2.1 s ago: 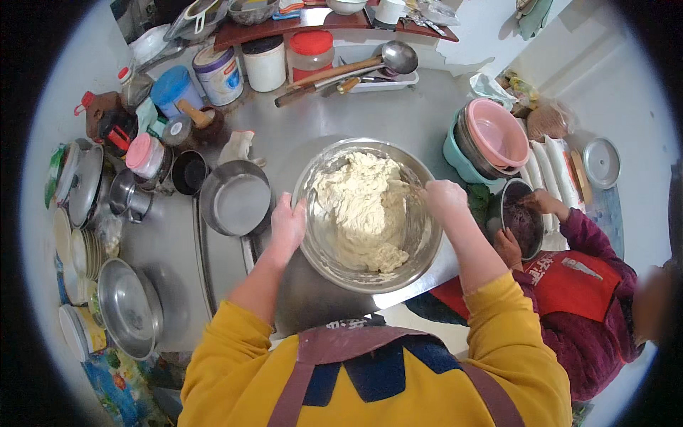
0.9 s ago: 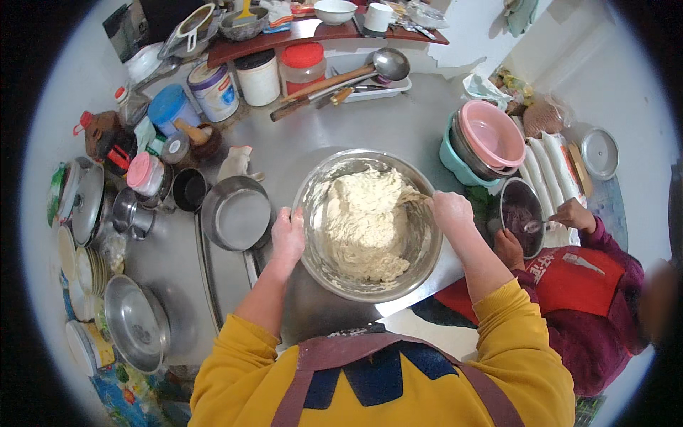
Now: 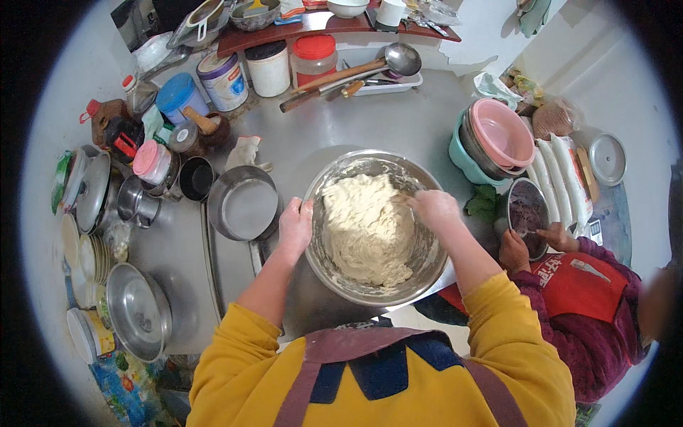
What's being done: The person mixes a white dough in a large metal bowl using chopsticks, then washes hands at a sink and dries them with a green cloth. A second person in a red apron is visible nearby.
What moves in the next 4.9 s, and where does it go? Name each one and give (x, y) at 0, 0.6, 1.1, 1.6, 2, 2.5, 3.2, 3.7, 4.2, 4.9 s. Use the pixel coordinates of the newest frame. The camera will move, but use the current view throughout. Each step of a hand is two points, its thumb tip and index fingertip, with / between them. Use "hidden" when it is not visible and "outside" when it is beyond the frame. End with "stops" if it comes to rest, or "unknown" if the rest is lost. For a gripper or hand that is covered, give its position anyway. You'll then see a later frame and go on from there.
large metal mixing bowl: (376, 227) (377, 225) (378, 221) (381, 221) (380, 230) (384, 221) (379, 240) (386, 233) stops
white dough: (367, 227) (359, 228) (361, 223) (370, 226) (361, 234) (370, 215) (365, 241) (368, 238) (379, 232) (377, 216)
wooden chopstick: (407, 199) (388, 207) (364, 235) (428, 236) (388, 236) (402, 184) (384, 211) (373, 247) (442, 240) (423, 206)
wooden chopstick: (407, 202) (388, 209) (363, 237) (428, 238) (388, 238) (402, 186) (384, 213) (373, 249) (441, 242) (423, 208)
left hand: (310, 201)/(304, 209) (309, 200)/(304, 211) (309, 201)/(303, 208) (315, 202)/(313, 196) (318, 205)/(315, 208) (321, 200)/(316, 203) (329, 194)/(324, 197) (338, 181)/(327, 191) (330, 205)/(328, 194) (329, 204)/(326, 203)
right hand: (414, 204)/(422, 206) (396, 209)/(400, 209) (384, 246)/(379, 241) (449, 249)/(449, 246) (402, 243)/(398, 240) (414, 197)/(415, 197) (390, 213)/(397, 211) (391, 249)/(389, 247) (459, 253)/(462, 252) (431, 211)/(439, 209)

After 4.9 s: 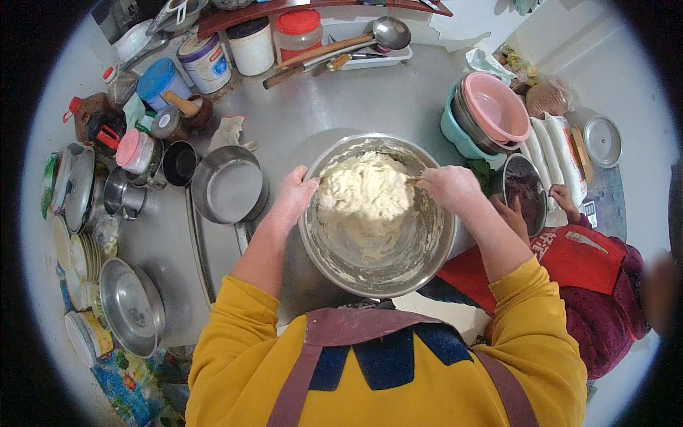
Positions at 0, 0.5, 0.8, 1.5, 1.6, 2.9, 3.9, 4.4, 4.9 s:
large metal mixing bowl: (378, 215) (384, 205) (385, 204) (384, 202) (384, 202) (375, 195) (381, 199) stops
wooden chopstick: (414, 180) (374, 226) (385, 181) (426, 191) (436, 177) (436, 201) (384, 254) (405, 230) (406, 229)
wooden chopstick: (414, 183) (374, 228) (385, 183) (426, 193) (436, 179) (438, 212) (374, 251) (353, 220) (352, 210)
left hand: (316, 182)/(314, 181) (324, 172)/(321, 175) (321, 176)/(319, 178) (320, 174)/(316, 180) (319, 175)/(316, 180) (314, 150)/(302, 150) (369, 233)/(385, 241) (346, 223)/(351, 225) (341, 212)/(348, 219)
right hand: (423, 185)/(431, 184) (388, 239)/(387, 239) (396, 190)/(398, 189) (441, 201)/(442, 200) (451, 189)/(453, 191) (431, 199)/(429, 198) (388, 259)/(388, 244) (425, 251)/(424, 245) (426, 261)/(418, 238)

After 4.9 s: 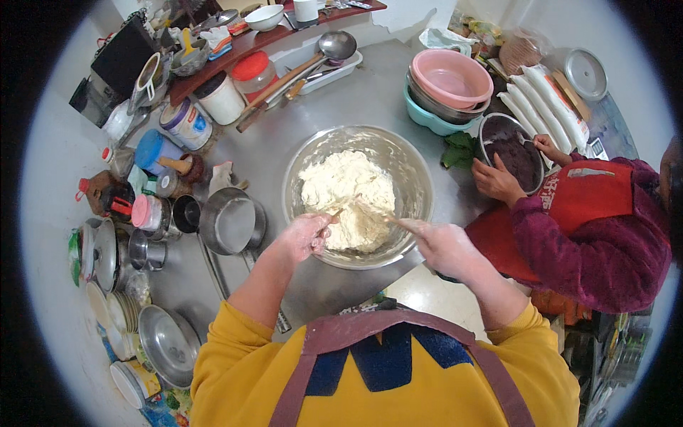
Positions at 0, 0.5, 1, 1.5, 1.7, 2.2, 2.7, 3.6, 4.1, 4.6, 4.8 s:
wooden chopstick: (386, 217) (387, 213) (387, 214) (393, 201) (391, 199) (388, 199) (388, 201) (388, 201) (394, 206) (400, 209) (389, 213)
wooden chopstick: (337, 213) (346, 208) (341, 210) (346, 203) (355, 216) (348, 203) (351, 213) (355, 212) (357, 216) (350, 213) (351, 212)
left hand: (327, 218)/(337, 223) (330, 222)/(338, 219) (327, 228)/(333, 216) (318, 236)/(322, 223) (338, 241)/(342, 233) (330, 230)/(337, 217) (330, 239)/(336, 229) (330, 242)/(337, 232) (334, 242)/(335, 236) (328, 243)/(334, 229) (330, 239)/(337, 225)
right hand: (415, 242)/(401, 222) (410, 227)/(398, 215) (406, 229)/(394, 219) (415, 212)/(406, 205) (408, 208)/(400, 206) (406, 208)/(403, 201) (409, 211)/(406, 206) (413, 211)/(410, 209) (416, 213)/(413, 211) (429, 217)/(426, 216) (421, 225)/(415, 220)

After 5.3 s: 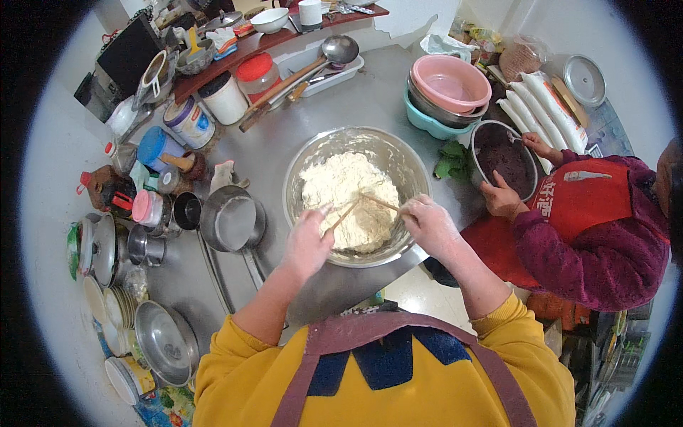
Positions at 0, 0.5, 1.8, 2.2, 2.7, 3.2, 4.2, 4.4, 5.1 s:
wooden chopstick: (383, 203) (369, 199) (435, 176) (433, 174) (297, 145) (349, 113) (332, 115) (321, 110) (321, 206)
wooden chopstick: (344, 216) (366, 201) (435, 179) (436, 176) (300, 145) (353, 113) (335, 116) (324, 112) (322, 210)
left hand: (331, 230)/(328, 210) (350, 222)/(330, 195) (296, 199)/(292, 204) (296, 197)/(291, 205) (291, 197)/(292, 205) (291, 198)/(294, 207) (286, 198)/(289, 206) (287, 198)/(286, 202) (283, 199)/(285, 198)
right hand: (404, 219)/(400, 213) (369, 209)/(367, 200) (441, 173)/(438, 173) (439, 154)/(440, 162) (294, 122)/(304, 121) (342, 89)/(353, 93) (332, 96)/(341, 101) (305, 104)/(315, 106) (329, 201)/(328, 201)

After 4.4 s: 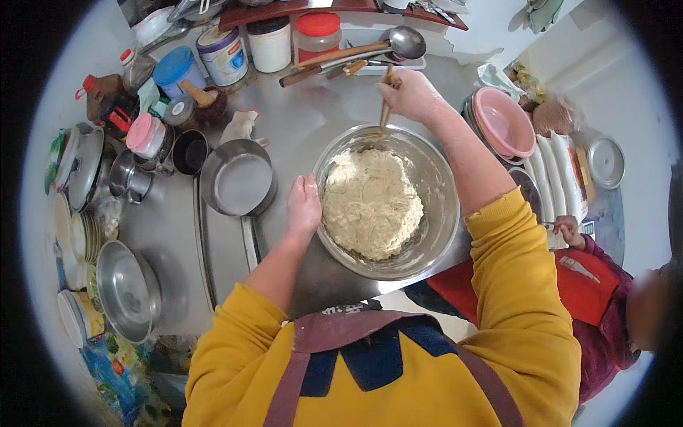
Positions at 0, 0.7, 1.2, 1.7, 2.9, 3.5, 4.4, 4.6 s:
wooden chopstick: (385, 101) (394, 214) (400, 212) (396, 169) (414, 170) (451, 173) (420, 231) (404, 201)
wooden chopstick: (388, 105) (393, 220) (399, 219) (395, 175) (413, 175) (453, 180) (421, 237) (405, 207)
left hand: (310, 176)/(305, 179) (303, 175)/(302, 173) (305, 176)/(306, 175) (306, 177)/(303, 175) (309, 179)/(308, 182) (309, 178)/(306, 182) (315, 183)/(309, 193) (317, 183)/(311, 191)
right hand: (373, 88)/(380, 94) (369, 204)/(365, 202) (375, 198)/(368, 200) (380, 166)/(376, 168) (400, 168)/(396, 171) (434, 167)/(425, 174) (414, 211)/(405, 214) (406, 182)/(395, 183)

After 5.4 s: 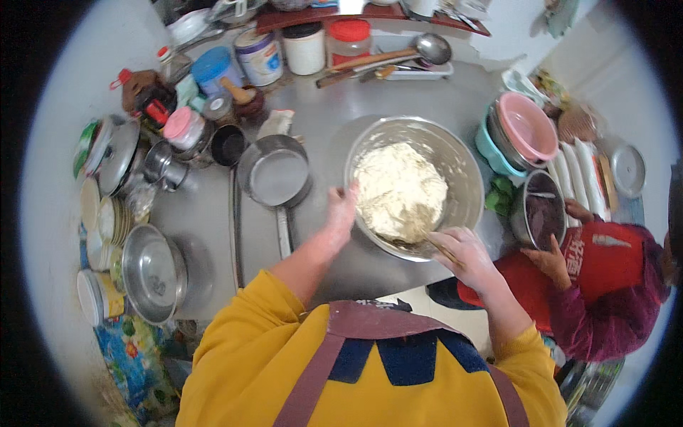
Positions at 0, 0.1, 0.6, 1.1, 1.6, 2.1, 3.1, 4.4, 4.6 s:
large metal mixing bowl: (414, 188) (401, 170) stops
wooden chopstick: (442, 251) (421, 248) (421, 248) (421, 248) (421, 248) hidden hidden hidden hidden
wooden chopstick: (440, 254) (418, 250) (418, 250) (418, 250) (418, 250) hidden hidden hidden hidden
left hand: (356, 183)/(348, 192) (365, 202)/(361, 209) (363, 188)/(378, 191) (341, 244)/(355, 251) (311, 308)/(319, 301) (287, 345)/(290, 337) (288, 364)/(283, 361) (302, 414)/(301, 413) (284, 412)/(287, 410)
right hand: (441, 255)/(440, 233) (460, 254)/(466, 228) (455, 226)/(453, 207) (409, 235)/(408, 224) (389, 216)/(386, 207) (389, 235)/(390, 223) (369, 289)/(375, 283) (288, 367)/(291, 356) (292, 367)/(295, 360)

